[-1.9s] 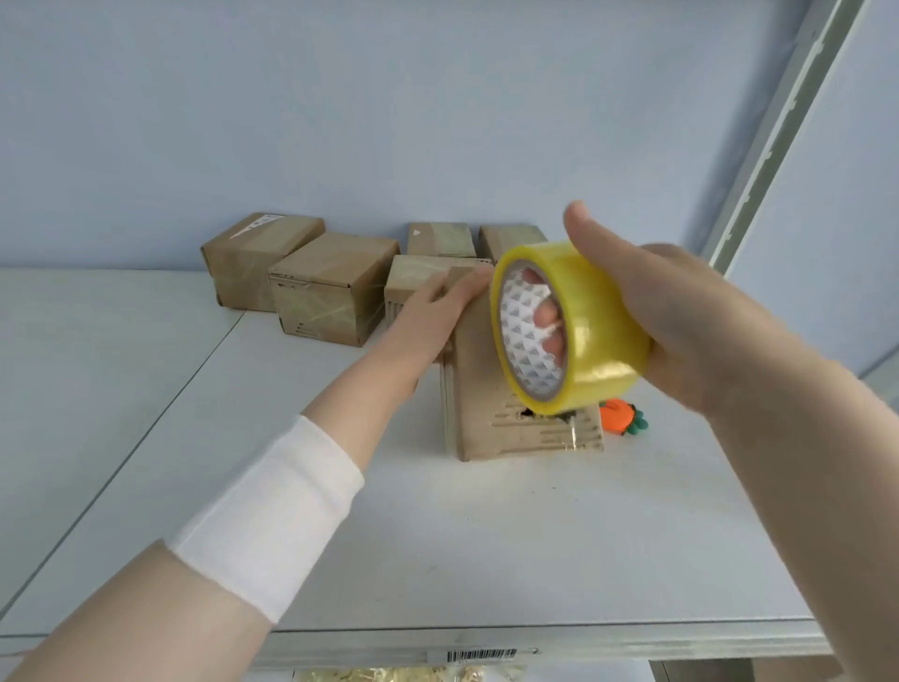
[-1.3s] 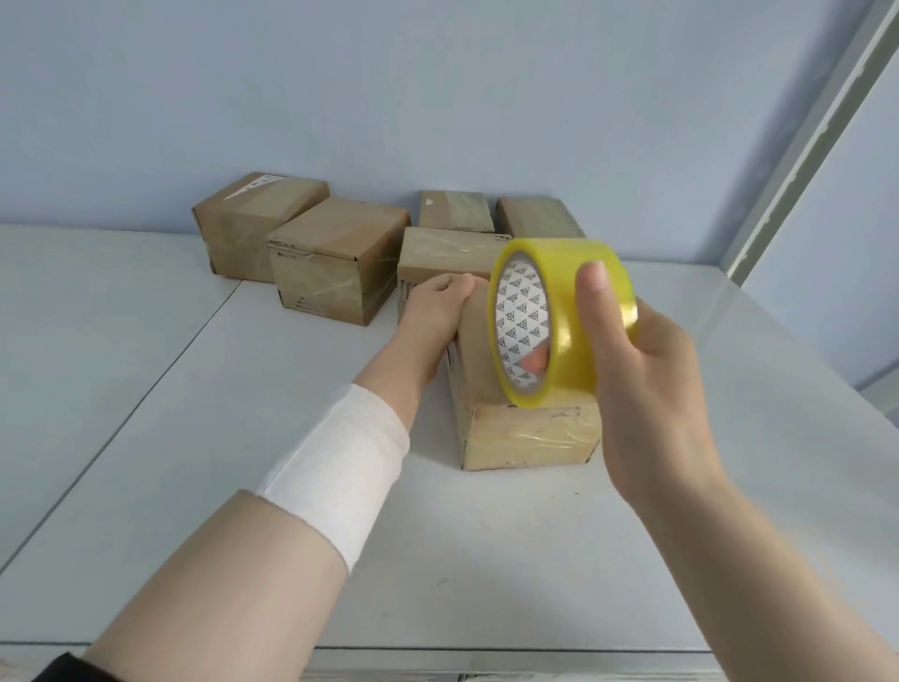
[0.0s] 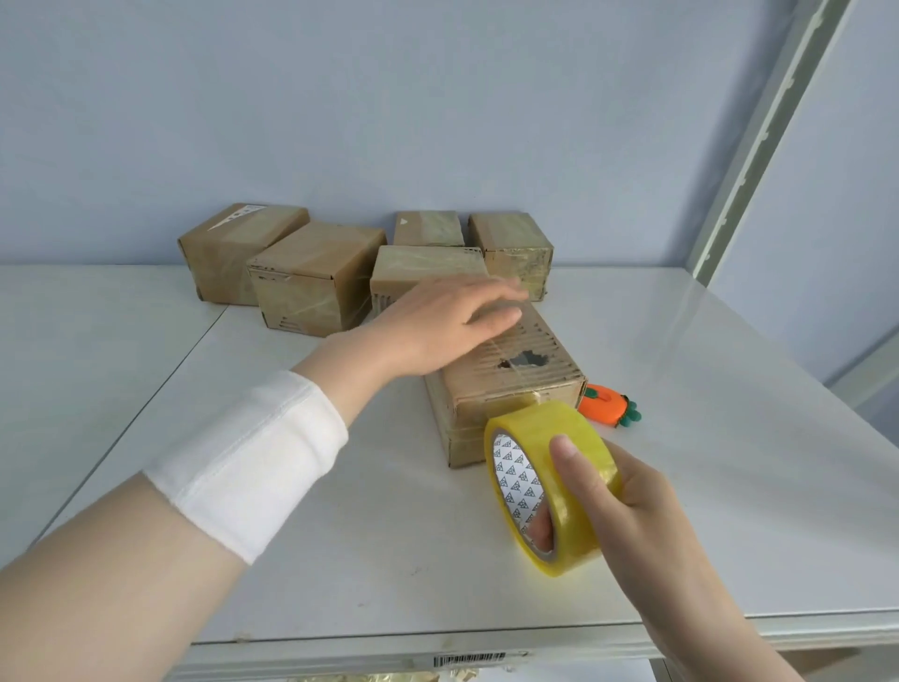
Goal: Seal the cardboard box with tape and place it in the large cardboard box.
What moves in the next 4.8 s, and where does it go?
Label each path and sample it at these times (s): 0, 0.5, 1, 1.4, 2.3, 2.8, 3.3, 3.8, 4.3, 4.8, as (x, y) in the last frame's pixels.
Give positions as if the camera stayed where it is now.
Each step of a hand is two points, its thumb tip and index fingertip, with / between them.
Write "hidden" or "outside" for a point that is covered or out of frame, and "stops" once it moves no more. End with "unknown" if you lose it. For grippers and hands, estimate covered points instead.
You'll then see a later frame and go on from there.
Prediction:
yellow tape roll: (552, 487) (547, 477) (541, 474) (559, 502) (510, 484) (526, 483) (527, 477) (546, 506) (393, 458) (330, 422)
orange carrot-shaped cutter: (607, 406) (607, 406) (607, 406) (607, 406) (587, 398) (549, 374) (531, 382) (590, 349) (397, 312) (324, 314)
left hand: (517, 314)/(527, 297) (553, 331)/(574, 303) (500, 378)/(512, 344) (490, 362)/(505, 322) (498, 404)/(513, 415) (507, 402)/(513, 409) (498, 403)/(502, 411) (500, 421)/(511, 427) (370, 361)/(373, 376) (323, 345)/(291, 340)
right hand: (561, 443)/(528, 477) (557, 436)/(530, 473) (537, 461)/(513, 488) (552, 447)/(521, 488) (572, 372)/(577, 370) (520, 391)/(513, 363) (508, 410)/(499, 383) (548, 361)/(547, 345) (378, 272)/(350, 294) (297, 311)/(287, 295)

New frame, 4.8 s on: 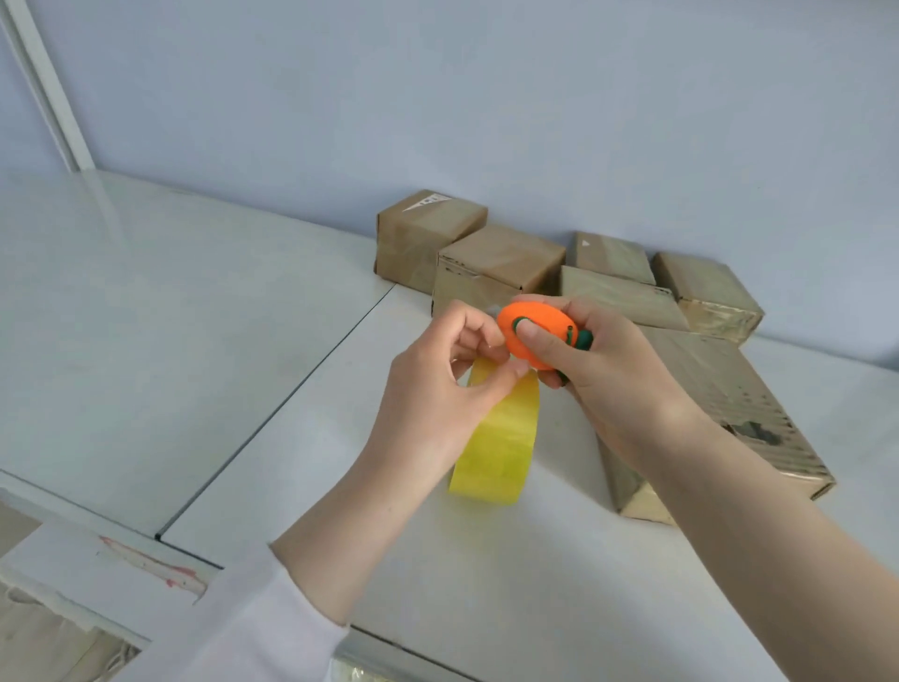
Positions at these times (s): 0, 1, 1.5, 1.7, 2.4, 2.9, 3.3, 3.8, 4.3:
yellow tape roll: (496, 439) (527, 359) stops
orange carrot-shaped cutter: (539, 333) (557, 359) stops
small cardboard box with torn patch and hole: (709, 422) (825, 499) (763, 500) (768, 509) (778, 501) (793, 510) (794, 521) (867, 501) (808, 508)
left hand: (531, 366)/(504, 352) (814, 480)/(811, 448) (772, 406)/(747, 352) (765, 424)/(755, 372) (706, 395)/(696, 351) (735, 371)/(715, 330) (813, 430)/(815, 387) (817, 486)/(800, 386) (850, 423)/(821, 375)
right hand: (513, 322)/(509, 304) outside/(898, 463) (780, 407)/(759, 353) (792, 439)/(768, 374) (691, 407)/(677, 356) (786, 422)/(775, 362) (812, 437)/(807, 380) outside (855, 424)/(817, 367)

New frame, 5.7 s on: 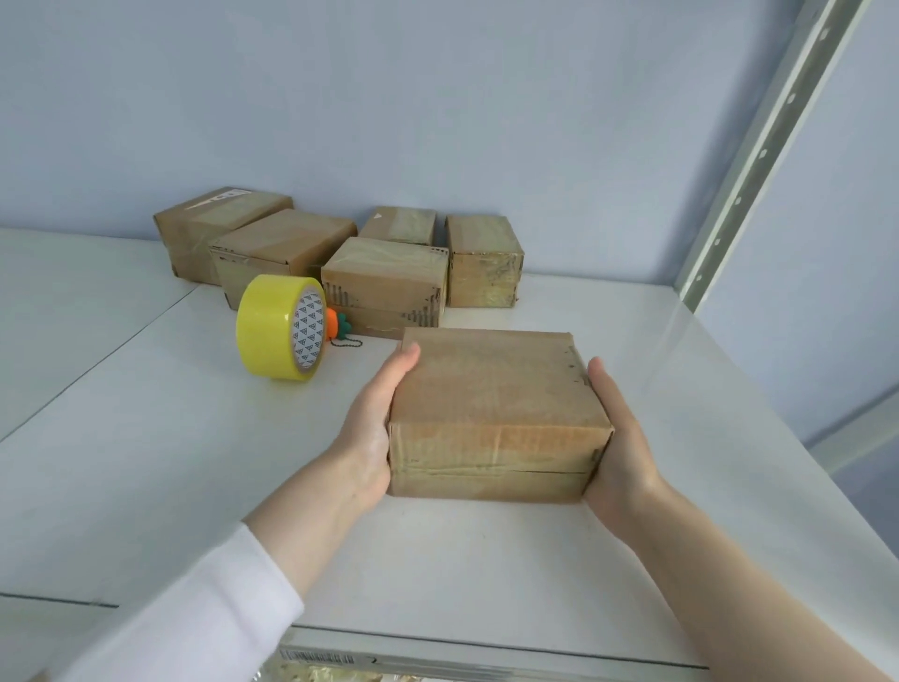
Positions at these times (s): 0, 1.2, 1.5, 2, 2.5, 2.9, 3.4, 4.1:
small cardboard box with torn patch and hole: (497, 413) (501, 387) (513, 390) (591, 601) hidden hidden hidden outside
left hand: (430, 346)/(454, 371) (509, 309)/(516, 281) (474, 342)/(472, 258) (444, 552)/(491, 402) unknown
right hand: (577, 361)/(518, 387) (502, 337)/(519, 281) (514, 416)/(514, 299) outside/(797, 398) unknown

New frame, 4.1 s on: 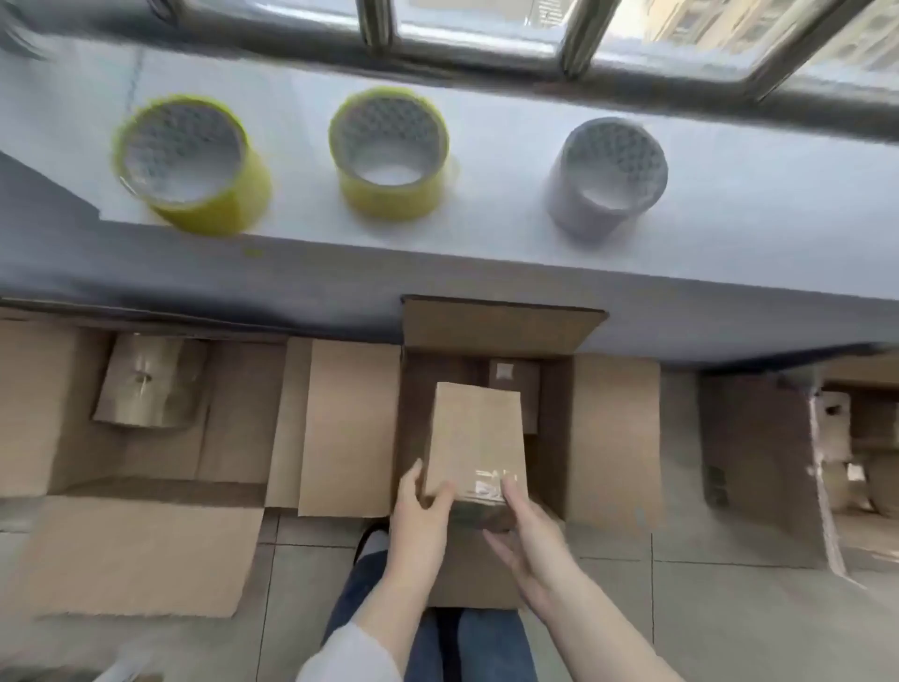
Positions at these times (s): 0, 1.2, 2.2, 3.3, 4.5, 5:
small cardboard box with torn patch and hole: (476, 447) (442, 390) (442, 390) hidden hidden hidden
left hand: (449, 476)/(418, 452) (435, 440)/(424, 430) outside unknown
right hand: (500, 478)/(492, 480) (449, 411)/(470, 427) unknown

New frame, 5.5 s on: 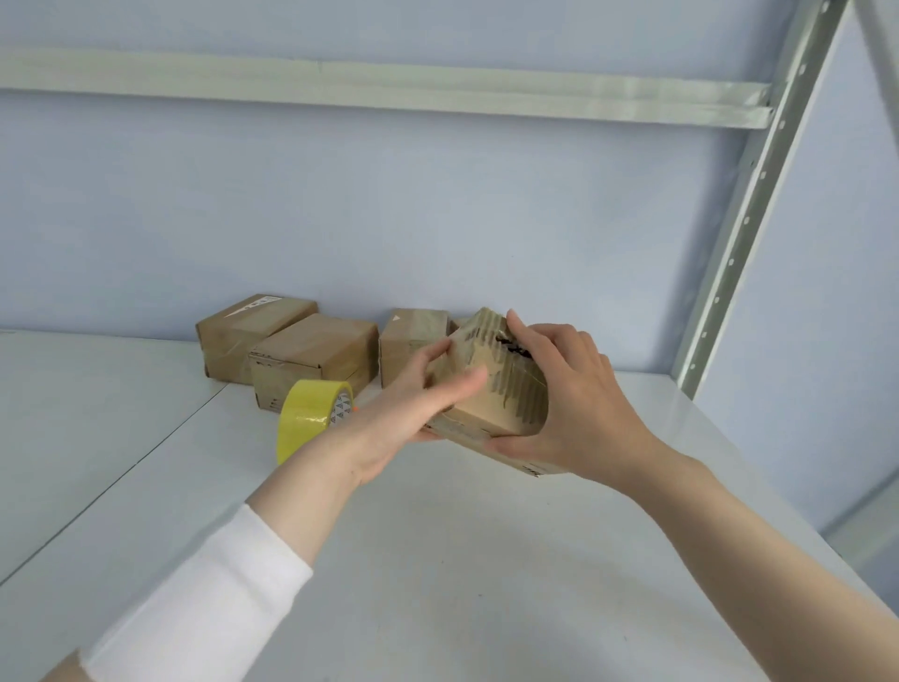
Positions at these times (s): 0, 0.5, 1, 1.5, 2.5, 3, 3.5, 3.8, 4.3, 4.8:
yellow tape roll: (313, 418) (313, 418) (313, 418) (313, 418) (297, 504) (302, 486) (364, 401) (410, 410) (458, 423) (459, 424)
orange carrot-shaped cutter: hidden hidden hidden hidden (328, 426) (328, 399) (490, 290) (557, 499) (520, 511) (520, 511)
small cardboard box with print and slit: (499, 394) (511, 453) (496, 479) (447, 502) (448, 511) stops
left hand: (486, 368)/(474, 342) (473, 383)/(471, 362) (487, 421)/(475, 400) (429, 406)/(432, 390) (294, 436)/(259, 428) (313, 411)/(300, 428) (378, 299)/(341, 326) (421, 306)/(408, 324) (457, 330)/(441, 325) (480, 322)/(470, 331)
right hand: (480, 450)/(501, 309) (506, 406)/(493, 390) (507, 410)/(510, 425) (482, 434)/(479, 456) (298, 399)/(317, 392) (303, 387)/(312, 375) (489, 259)/(497, 270) (532, 475)/(541, 484) (507, 400)/(469, 424) (423, 456)/(424, 459)

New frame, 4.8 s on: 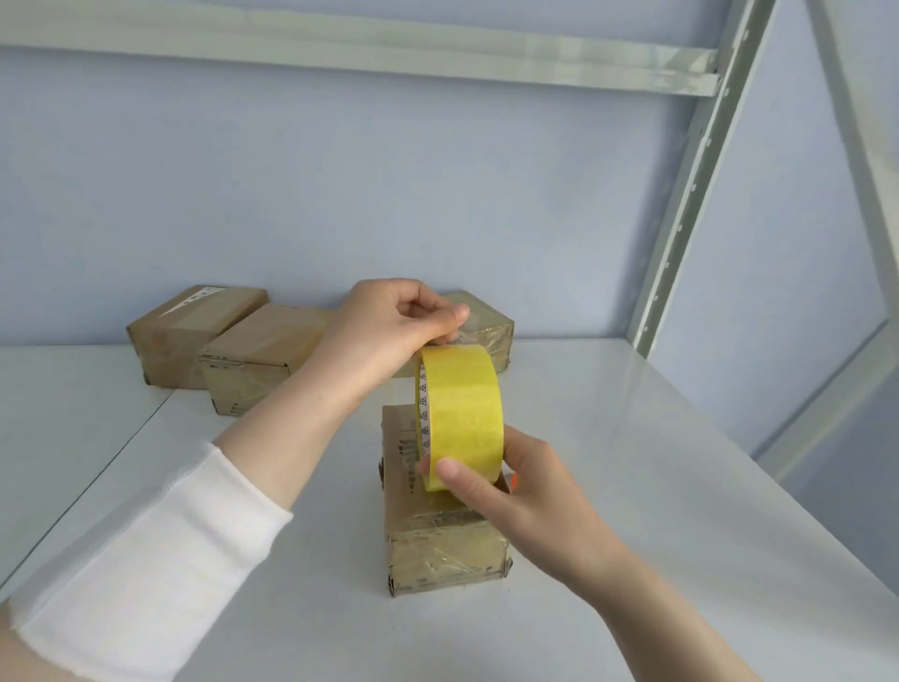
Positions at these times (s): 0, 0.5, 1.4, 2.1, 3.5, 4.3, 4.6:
yellow tape roll: (459, 418) (479, 389) (490, 433) (477, 433) (522, 625) (520, 609) (519, 610)
left hand: (469, 309)/(460, 320) (475, 258)/(458, 268) (462, 385)/(454, 392) (460, 395)/(441, 413) (493, 373)/(495, 380) (514, 425)/(526, 397) (523, 463)/(544, 434)
right hand: (437, 461)/(428, 459) (472, 374)/(451, 412) (469, 366)/(442, 415) (458, 376)/(436, 409) (513, 625)/(490, 631) (509, 598)/(494, 628) (509, 595)/(493, 623)

